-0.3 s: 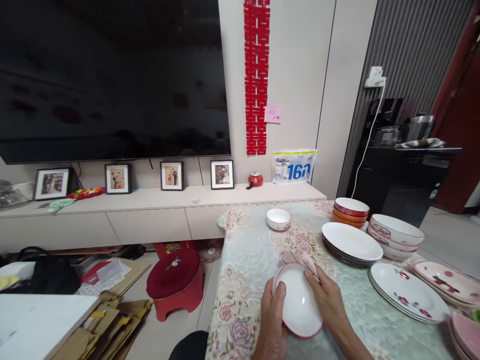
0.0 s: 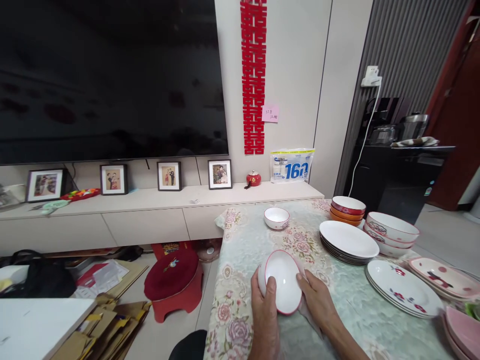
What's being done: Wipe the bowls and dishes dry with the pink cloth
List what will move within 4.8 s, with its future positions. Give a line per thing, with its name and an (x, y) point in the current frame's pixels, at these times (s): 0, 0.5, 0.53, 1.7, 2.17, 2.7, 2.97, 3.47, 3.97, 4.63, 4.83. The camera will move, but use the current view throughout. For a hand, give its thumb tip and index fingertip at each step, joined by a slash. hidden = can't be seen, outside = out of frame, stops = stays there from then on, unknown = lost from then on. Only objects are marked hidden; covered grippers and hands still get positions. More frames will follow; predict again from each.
white bowl with red rim: (282, 282) (284, 280) (285, 280) (275, 272) (276, 275) (275, 273) (277, 275) (277, 274) (276, 276) (283, 282) (288, 286)
pink cloth: (305, 298) (291, 270) (291, 270) (277, 282) (279, 283) (278, 282) hidden hidden hidden (311, 272) (313, 274)
left hand: (270, 275)/(262, 265) (289, 286)/(273, 267) (289, 287)/(273, 266) (270, 273)/(260, 263) (270, 273)/(259, 261) (272, 274)/(259, 263) (272, 275)/(260, 263) (271, 274)/(258, 262) (271, 275)/(259, 263) (267, 271)/(272, 267) (274, 275)/(273, 268)
right hand: (295, 272)/(293, 278) (285, 295)/(279, 293) (281, 297)/(279, 299) (282, 300)/(272, 300) (283, 298)/(273, 297) (281, 301)/(271, 296) (276, 304)/(268, 298) (276, 304)/(265, 296) (274, 305)/(266, 298) (307, 273)/(302, 267) (311, 270)/(301, 265)

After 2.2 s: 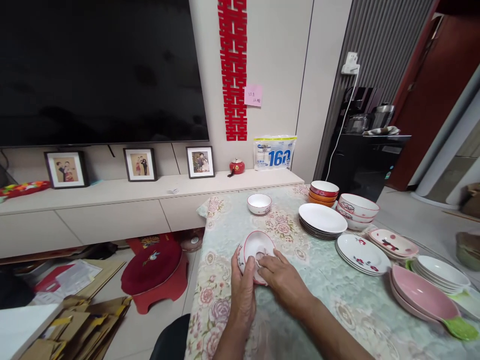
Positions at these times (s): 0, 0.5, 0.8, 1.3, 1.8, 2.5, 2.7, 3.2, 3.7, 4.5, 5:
white bowl with red rim: (257, 256) (256, 254) (258, 255) (258, 255) (257, 257) (264, 261) (268, 264) (279, 277) (275, 272) (267, 275) (270, 269)
pink cloth: (260, 263) (259, 261) hidden hidden hidden (289, 250) (291, 251) (286, 251) (288, 248) (276, 253) (288, 269)
left hand: (251, 254)/(241, 245) (253, 255)/(241, 247) (253, 257)/(242, 247) (252, 256)/(240, 246) (252, 257)/(241, 247) (248, 253)/(253, 249) (254, 256)/(254, 249) (271, 265)/(268, 252) (271, 270)/(261, 250) (271, 271)/(252, 249) (266, 266)/(251, 248)
right hand: (264, 276)/(254, 276) (261, 278)/(252, 275) (257, 282)/(249, 277) (256, 282)/(247, 276) (255, 283)/(247, 278) (285, 251)/(281, 246) (289, 248)/(280, 245) (288, 247)/(278, 236) (279, 251)/(277, 252) (282, 258)/(270, 244) (279, 253)/(273, 252)

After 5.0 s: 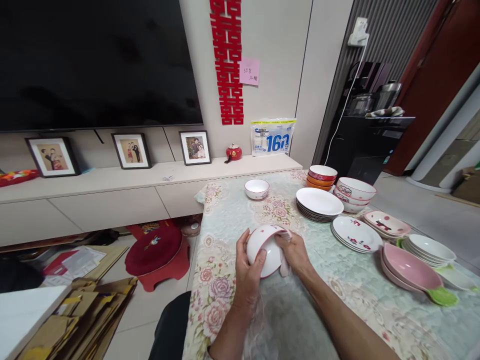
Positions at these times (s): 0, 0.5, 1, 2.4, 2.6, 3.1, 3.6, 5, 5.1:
white bowl with red rim: (266, 250) (263, 254) (268, 250) (261, 249) (255, 242) (262, 245) hidden (253, 225) (254, 222)
pink cloth: (284, 250) (275, 233) (281, 232) (274, 269) (271, 269) (267, 239) (271, 262) (277, 232) (277, 232)
left hand: (262, 248)/(248, 231) (267, 252)/(248, 231) (272, 253)/(253, 228) (250, 240)/(246, 232) (243, 235)/(245, 230) (252, 238)/(253, 229) unknown
right hand: (275, 236)/(270, 235) (275, 239)/(268, 230) (283, 238)/(276, 226) (268, 237)/(264, 241) (263, 241)/(260, 244) (280, 240)/(269, 230) (271, 252)/(267, 257) (265, 245)/(265, 253) (267, 243)/(267, 250)

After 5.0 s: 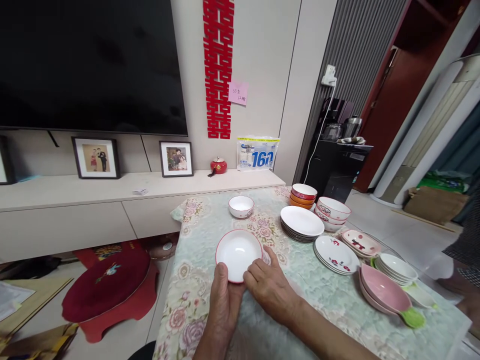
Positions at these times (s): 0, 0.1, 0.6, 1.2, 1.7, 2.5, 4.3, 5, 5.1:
white bowl with red rim: (239, 256) (241, 253) (272, 201) (276, 198) (273, 200) (276, 202) stops
white bowl with red rim: (241, 207) (241, 207) (241, 207) (241, 207) (241, 207) (237, 224) hidden (231, 257) (232, 255)
pink cloth: (266, 258) (266, 258) (266, 258) (266, 258) (266, 258) (266, 258) (237, 282) (233, 281) (233, 275)
left hand: (224, 259)/(234, 250) (223, 260)/(235, 249) (250, 264)/(247, 261) (252, 264)/(247, 262) (252, 265)/(247, 263) (229, 254)/(227, 252) unknown
right hand: (251, 275)/(251, 285) (253, 272)/(253, 281) (280, 213)/(277, 213) (275, 206)/(278, 201) (268, 205)/(271, 201) (246, 237)/(245, 241) (249, 293)/(229, 284) (237, 285)/(223, 282) (238, 280)/(227, 280)

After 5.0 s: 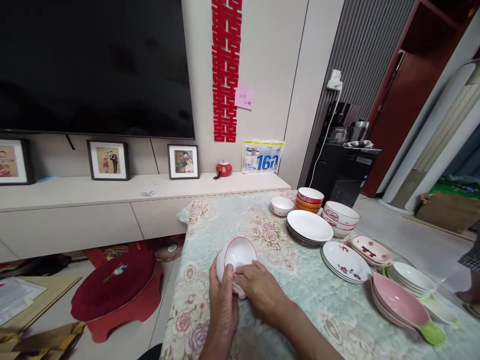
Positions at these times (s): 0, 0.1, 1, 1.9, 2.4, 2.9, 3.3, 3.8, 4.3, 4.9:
white bowl with red rim: (237, 260) (238, 259) (240, 260) (240, 261) (242, 261) (242, 260) (242, 262) (241, 263) (242, 264) (249, 266)
pink cloth: (239, 285) (240, 279) (242, 289) (244, 286) (244, 285) (246, 285) (249, 289) (247, 288) (245, 289) (277, 270)
left hand: (229, 262)/(221, 253) (231, 262)/(221, 252) (232, 263)/(223, 252) (235, 264)/(223, 251) (235, 263)/(225, 251) (235, 263)/(226, 251) (234, 263)/(227, 251) (232, 264)/(227, 253) (234, 263)/(230, 257) (235, 262)/(236, 254)
right hand: (242, 289)/(229, 286) (244, 285)/(233, 284) (244, 296)/(228, 287) (246, 288)/(238, 290) (249, 286)/(238, 288) (252, 288)/(240, 288) (254, 289)/(239, 286) (250, 287)/(237, 284) (248, 288)/(237, 288) (269, 250)/(263, 249)

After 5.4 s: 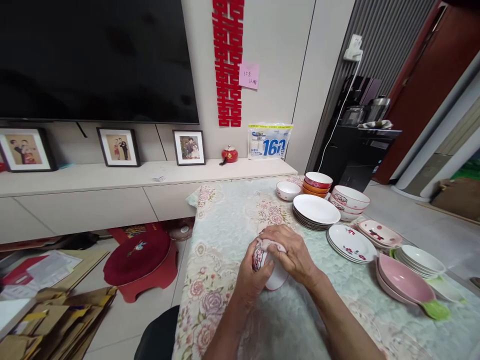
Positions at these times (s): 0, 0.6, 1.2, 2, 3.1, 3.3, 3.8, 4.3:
white bowl with red rim: (270, 265) (260, 247) (261, 256) (261, 251) (263, 254) (257, 246) (262, 251) (252, 242)
pink cloth: (273, 246) (279, 264) (273, 240) (272, 245) (278, 233) (276, 268) (283, 237) (285, 240)
left hand: (274, 261)/(264, 236) (253, 247)/(245, 232) (259, 251)/(246, 232) (266, 256)/(252, 231) (252, 246)/(248, 234) (244, 241)/(244, 233) (251, 242)/(249, 232) (236, 240)/(240, 233)
right hand: (271, 242)/(261, 236) (269, 234)/(262, 236) (271, 242)/(263, 230) (273, 242)/(265, 229) (271, 241)/(265, 231) (263, 247)/(259, 241) (269, 242)/(267, 239) (286, 223)/(277, 227)

